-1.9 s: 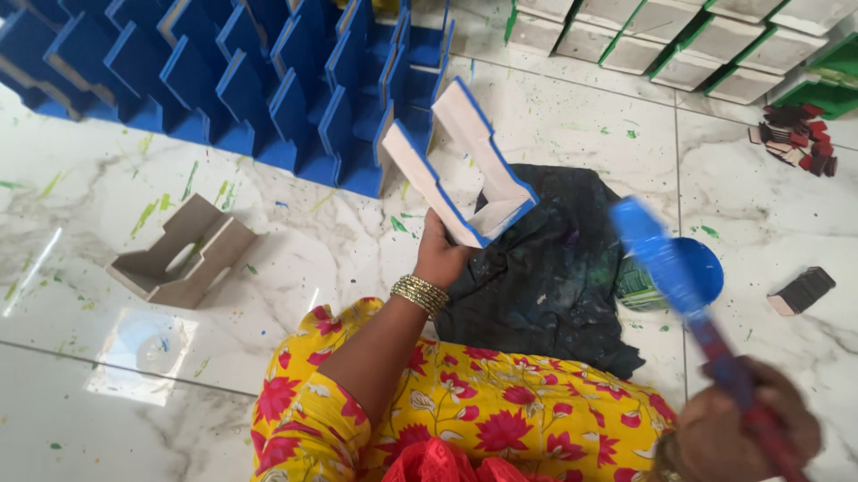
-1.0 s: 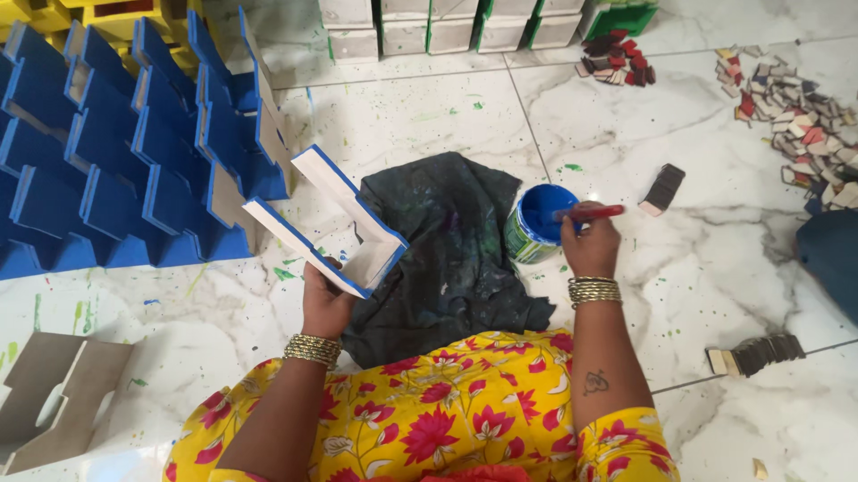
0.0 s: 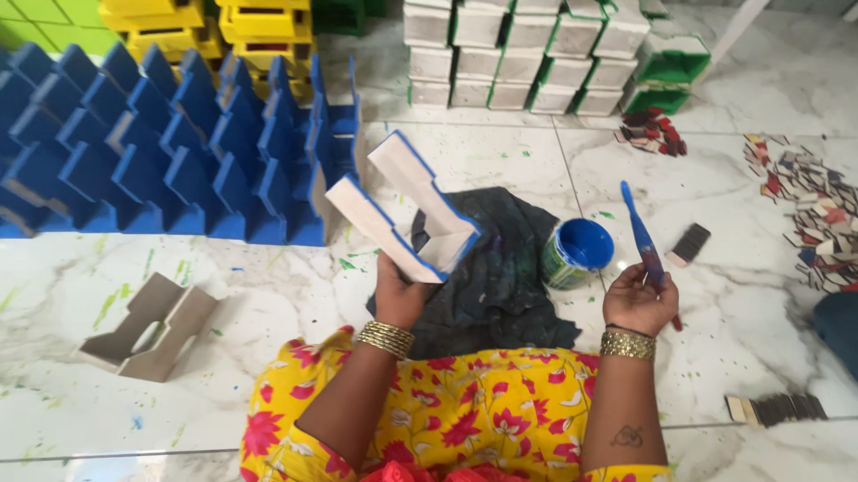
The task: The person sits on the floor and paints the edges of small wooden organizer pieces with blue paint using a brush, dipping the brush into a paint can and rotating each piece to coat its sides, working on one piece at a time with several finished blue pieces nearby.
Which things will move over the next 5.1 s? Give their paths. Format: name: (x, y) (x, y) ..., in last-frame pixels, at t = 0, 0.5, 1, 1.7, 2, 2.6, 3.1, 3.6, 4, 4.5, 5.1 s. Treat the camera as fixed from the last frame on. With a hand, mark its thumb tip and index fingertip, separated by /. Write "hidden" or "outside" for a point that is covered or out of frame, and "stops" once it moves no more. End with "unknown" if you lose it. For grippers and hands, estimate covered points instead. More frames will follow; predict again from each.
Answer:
red-handled paintbrush coated in blue paint: (648, 253) (601, 225) (590, 239) (529, 298) (522, 301) (527, 304) (538, 293) (545, 292) (524, 308) (530, 307) (538, 298)
left hand: (431, 274)/(405, 240) (414, 263)/(391, 232) (409, 263)/(395, 236) (405, 272)/(392, 239) stops
right hand: (679, 264)/(667, 258) (622, 257)/(604, 240) (615, 264)/(591, 262) (540, 315)/(546, 295) (530, 316)/(538, 296) (534, 317)/(540, 297) (541, 304)/(548, 285) (546, 301)/(555, 282) (534, 325)/(539, 302) (536, 318)/(543, 298) (539, 311)/(547, 290)

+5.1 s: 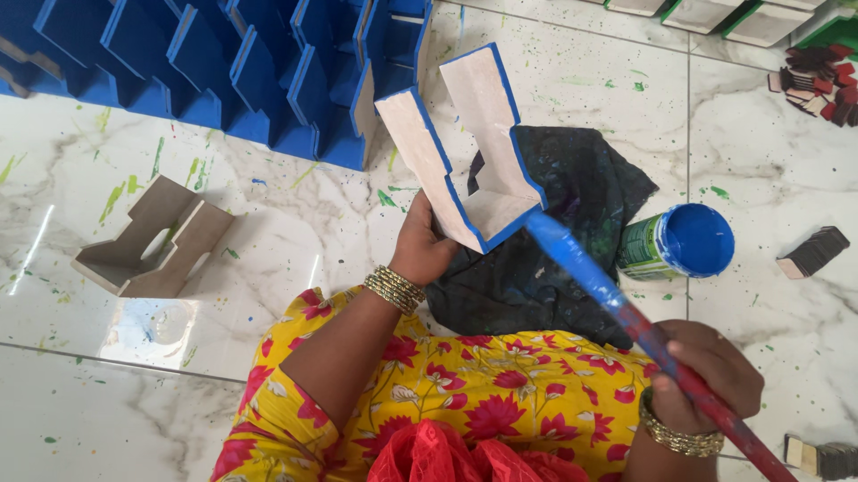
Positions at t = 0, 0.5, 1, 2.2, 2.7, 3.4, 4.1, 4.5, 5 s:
red-handled paintbrush coated in blue paint: (654, 345) (620, 355) (620, 365) (654, 339) (635, 335) (632, 334) (674, 344) stops
right hand: (651, 366)/(670, 338) (627, 380)/(647, 353) (629, 396)/(646, 363) (651, 359)/(676, 340) (634, 356)/(648, 335) (625, 350)/(645, 332) (668, 355)/(684, 324) (666, 347)/(684, 323) (668, 359)/(687, 330)

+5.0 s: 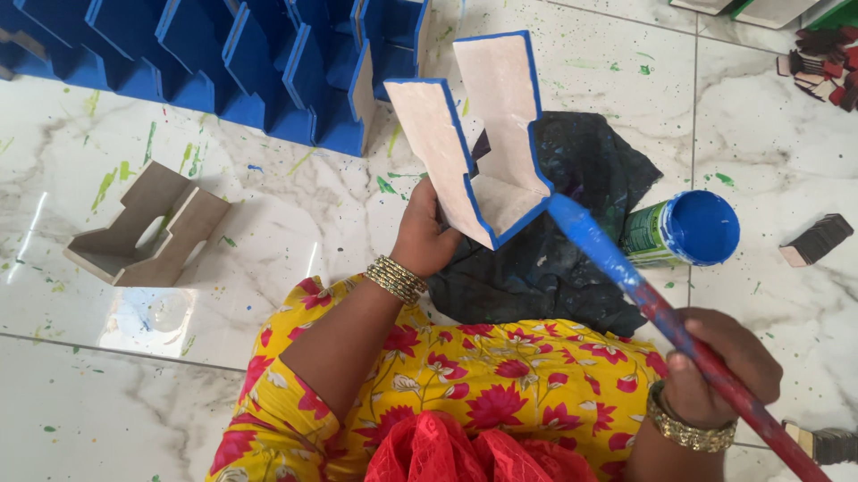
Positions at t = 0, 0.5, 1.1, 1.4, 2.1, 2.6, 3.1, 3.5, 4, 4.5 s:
red-handled paintbrush coated in blue paint: (677, 331) (635, 359) (639, 361) (626, 360) (645, 357) (675, 337) (662, 334) (678, 336) (699, 344) (757, 262)
right hand: (675, 347)/(694, 318) (646, 389)/(662, 354) (654, 393)/(674, 359) (634, 384)/(650, 354) (649, 379)/(665, 349) (672, 356)/(697, 334) (654, 349)/(677, 328) (666, 351)/(691, 329) (718, 371)/(733, 349) (788, 286)/(765, 254)

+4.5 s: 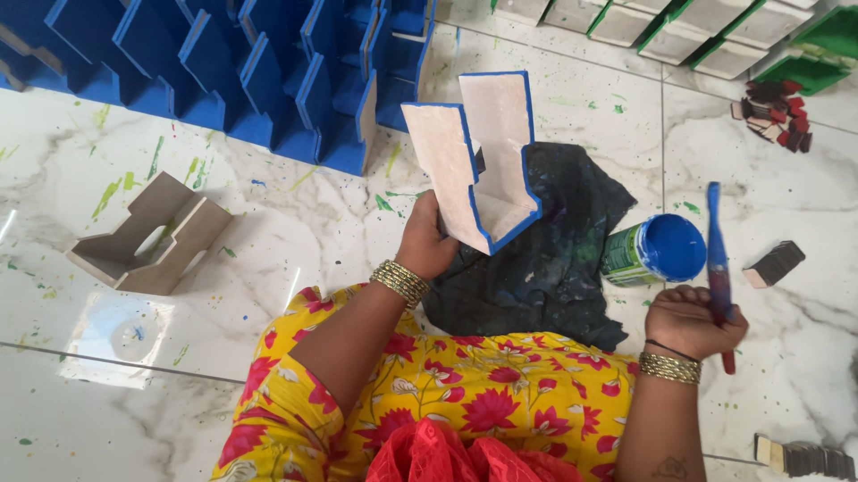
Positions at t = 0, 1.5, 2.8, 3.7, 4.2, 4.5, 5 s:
wooden U-shaped organizer with blue edges: (477, 163) (514, 191) (504, 183) (503, 182) (501, 181) (499, 178) (492, 180)
red-handled paintbrush coated in blue paint: (720, 278) (620, 343) (599, 339) (605, 349) (599, 355) (620, 364) (653, 373)
left hand: (460, 230)/(454, 195) (479, 251)/(480, 217) (475, 247)/(470, 208) (476, 249)/(469, 210) (477, 249)/(468, 210) (477, 246)/(467, 208) (469, 243)/(465, 208)
right hand: (747, 300)/(726, 272) (620, 373)/(642, 348) (591, 360)/(611, 336) (598, 364)/(615, 341) (591, 365)/(607, 342) (617, 377)/(634, 353) (646, 376)/(661, 353)

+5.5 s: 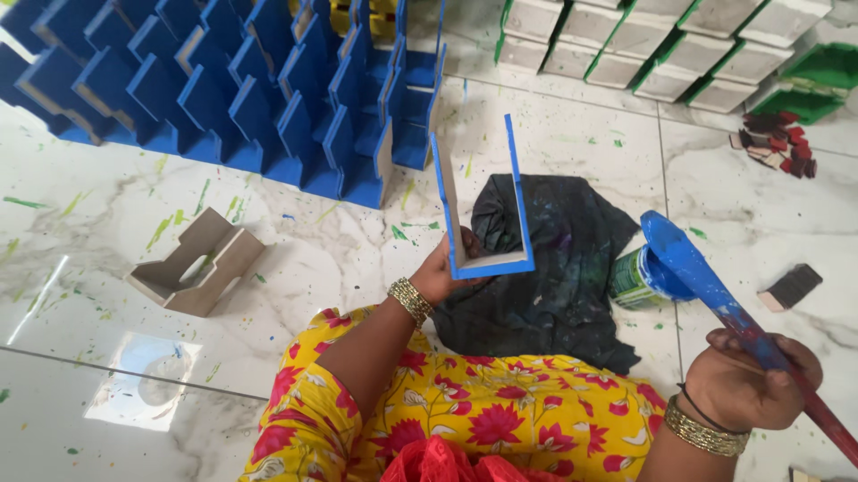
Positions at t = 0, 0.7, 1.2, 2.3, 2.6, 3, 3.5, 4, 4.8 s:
wooden U-shaped organizer with blue edges: (483, 221) (490, 218) (530, 238) (570, 236) (530, 235) (481, 252) (453, 263) (470, 269) (495, 272)
red-handled paintbrush coated in blue paint: (748, 331) (733, 290) (630, 327) (637, 343) (740, 355) (796, 355) (730, 315) (718, 293) (741, 314)
left hand: (480, 280)/(473, 242) (465, 297)/(483, 250) (503, 318)/(529, 295) (505, 292)/(521, 257) (467, 272)/(493, 248) (424, 260)/(470, 249) (474, 272)/(518, 278) (482, 280)/(522, 287) (449, 272)/(496, 275)
right hand: (782, 373)/(776, 354) (728, 328)/(746, 312) (577, 329)/(621, 323) (560, 323)/(613, 339) (678, 350)/(716, 353) (776, 351)/(796, 334) (711, 299)/(713, 297) (698, 282)/(706, 281) (720, 303)/(726, 297)

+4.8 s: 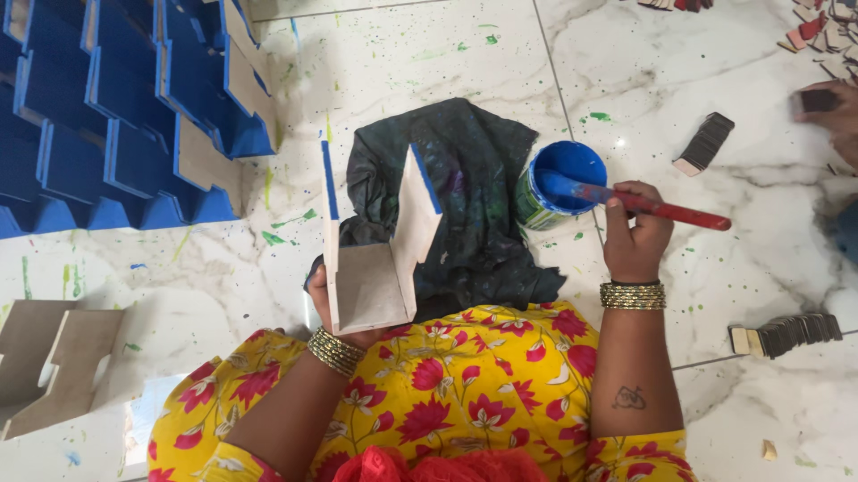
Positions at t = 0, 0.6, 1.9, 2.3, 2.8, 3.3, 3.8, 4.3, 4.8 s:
wooden U-shaped organizer with blue edges: (375, 245) (381, 246) (370, 217) (348, 201) (364, 192) (382, 179) (387, 192) (388, 198) (388, 199)
red-handled paintbrush coated in blue paint: (635, 204) (658, 207) (616, 248) (677, 275) (642, 236) (558, 175) (499, 257) (482, 273) (481, 279)
left hand: (321, 266)/(378, 248) (322, 264)/(377, 246) (305, 247)/(357, 220) (290, 240)/(339, 206) (312, 238)/(355, 201) (335, 225)/(372, 196) (341, 242)/(379, 215) (339, 249)/(377, 218) (338, 250)/(378, 218)
right hand: (613, 198)/(618, 190) (642, 202)/(646, 194) (613, 251)/(615, 238) (686, 269)/(701, 244) (674, 269)/(662, 241) (620, 203)/(579, 188) (534, 303)/(536, 262) (510, 322)/(516, 279) (510, 326)/(515, 283)

